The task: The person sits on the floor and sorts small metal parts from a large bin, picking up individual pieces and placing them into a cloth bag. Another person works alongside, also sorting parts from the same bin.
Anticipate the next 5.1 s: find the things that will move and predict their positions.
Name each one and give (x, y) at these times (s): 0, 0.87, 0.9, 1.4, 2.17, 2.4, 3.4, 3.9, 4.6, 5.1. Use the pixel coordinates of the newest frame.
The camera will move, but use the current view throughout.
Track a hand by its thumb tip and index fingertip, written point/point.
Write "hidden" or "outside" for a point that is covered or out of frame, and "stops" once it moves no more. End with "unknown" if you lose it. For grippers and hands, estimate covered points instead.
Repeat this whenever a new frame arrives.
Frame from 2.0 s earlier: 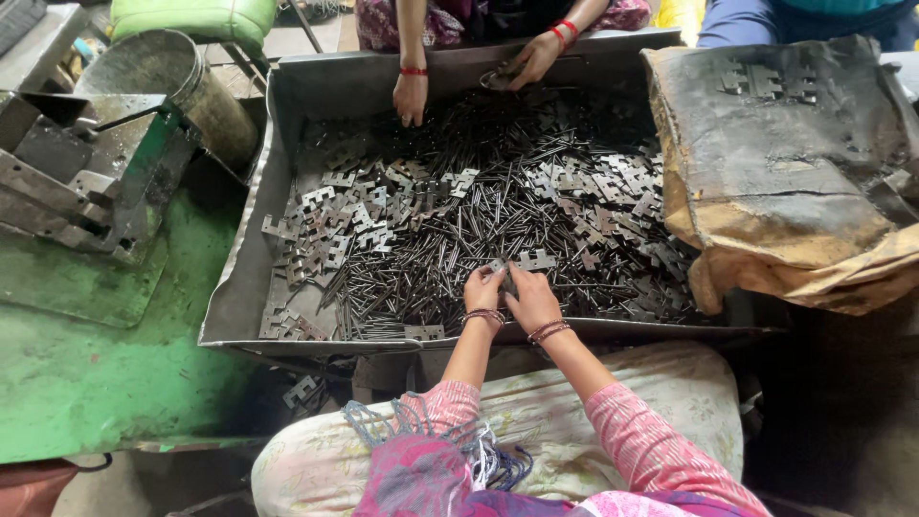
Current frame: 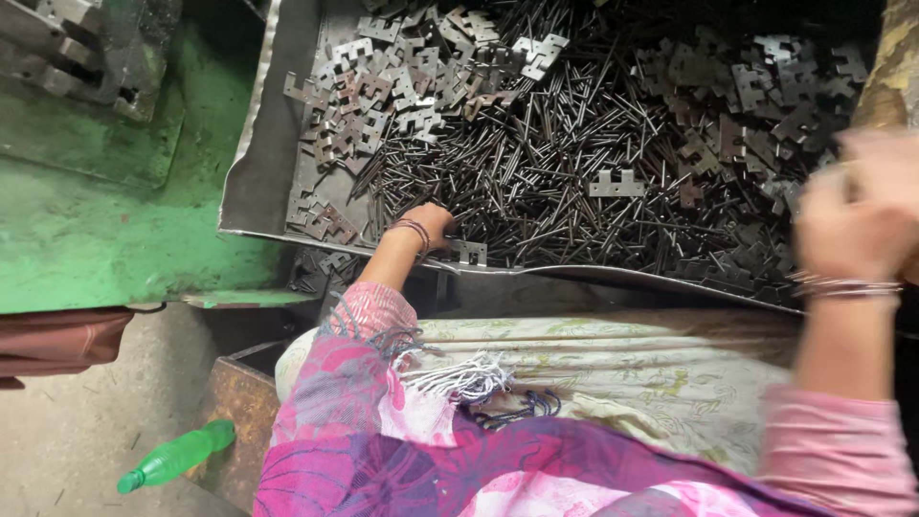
notched metal hinge leaf: hidden (520, 183) (522, 183) (539, 180) (543, 191) (542, 187) (537, 179) (545, 190) (541, 190) (558, 185)
notched metal hinge leaf: (616, 184) (616, 184) (616, 184) (616, 184) (610, 178) (617, 180) (551, 174) (556, 193) (549, 197) hidden
left hand: (446, 246)/(449, 230) (521, 197)/(520, 174) (523, 194)/(520, 174) (547, 184)/(550, 168) (542, 185)/(548, 168) (544, 179)/(549, 163) (533, 168)/(548, 167) (539, 168)/(551, 166) (542, 170)/(549, 164) (554, 163)/(560, 155)
right hand: (823, 174)/(832, 155) (576, 215)/(577, 207) (582, 209)/(584, 202) (560, 195)/(564, 179) (617, 191)/(624, 170) (615, 191)/(628, 165) (542, 181)/(572, 173) (558, 174)/(569, 164) (563, 184)/(551, 150) (564, 203)/(573, 179)

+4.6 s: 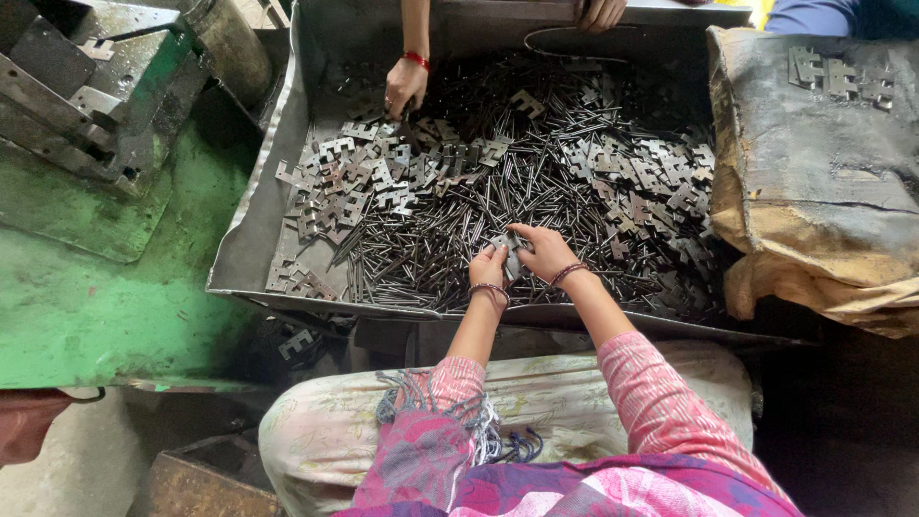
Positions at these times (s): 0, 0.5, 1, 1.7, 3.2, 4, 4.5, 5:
notched metal hinge leaf: (507, 251) (516, 241) (552, 244) (579, 258) hidden (868, 191) stops
left hand: (503, 245)/(508, 240) (512, 239)/(516, 233) (552, 248)/(559, 244) (589, 266)/(585, 236) (344, 232)/(343, 220) (374, 206)/(373, 204) (500, 245)/(509, 238) (504, 238)/(506, 232)
right hand: (522, 250)/(510, 225) (526, 260)/(531, 241) (567, 269)/(574, 246) (602, 291)/(603, 264) unknown

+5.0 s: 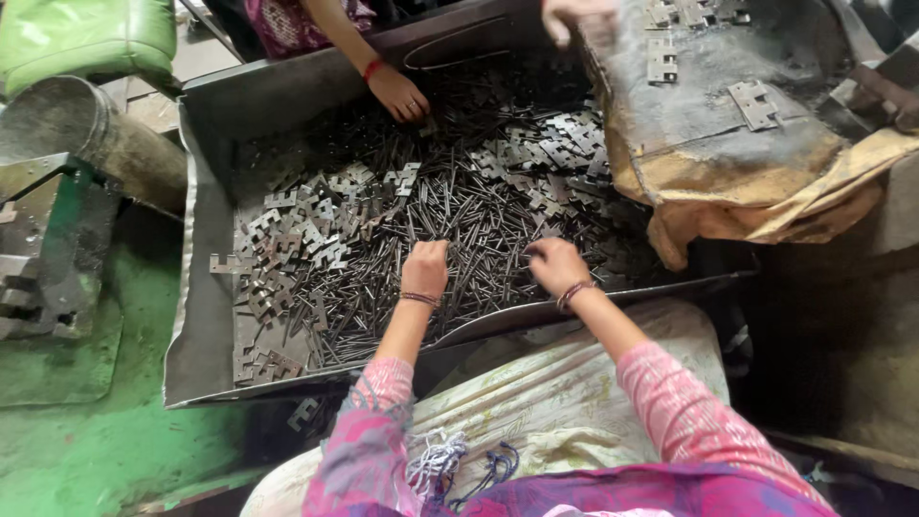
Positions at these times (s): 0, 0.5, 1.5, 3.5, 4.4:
notched metal hinge leaf: (448, 263) (444, 273) (442, 281) hidden (734, 93)
notched metal hinge leaf: hidden (542, 218) (460, 278) hidden hidden
left hand: (442, 255)/(442, 249) (457, 269)/(454, 263) (431, 263)/(449, 265) (312, 310)/(310, 310) (402, 247)/(400, 251)
right hand: (536, 257)/(531, 247) (550, 231)/(551, 218) (461, 298)/(456, 274) (616, 173)/(608, 145) (513, 275)/(508, 248)

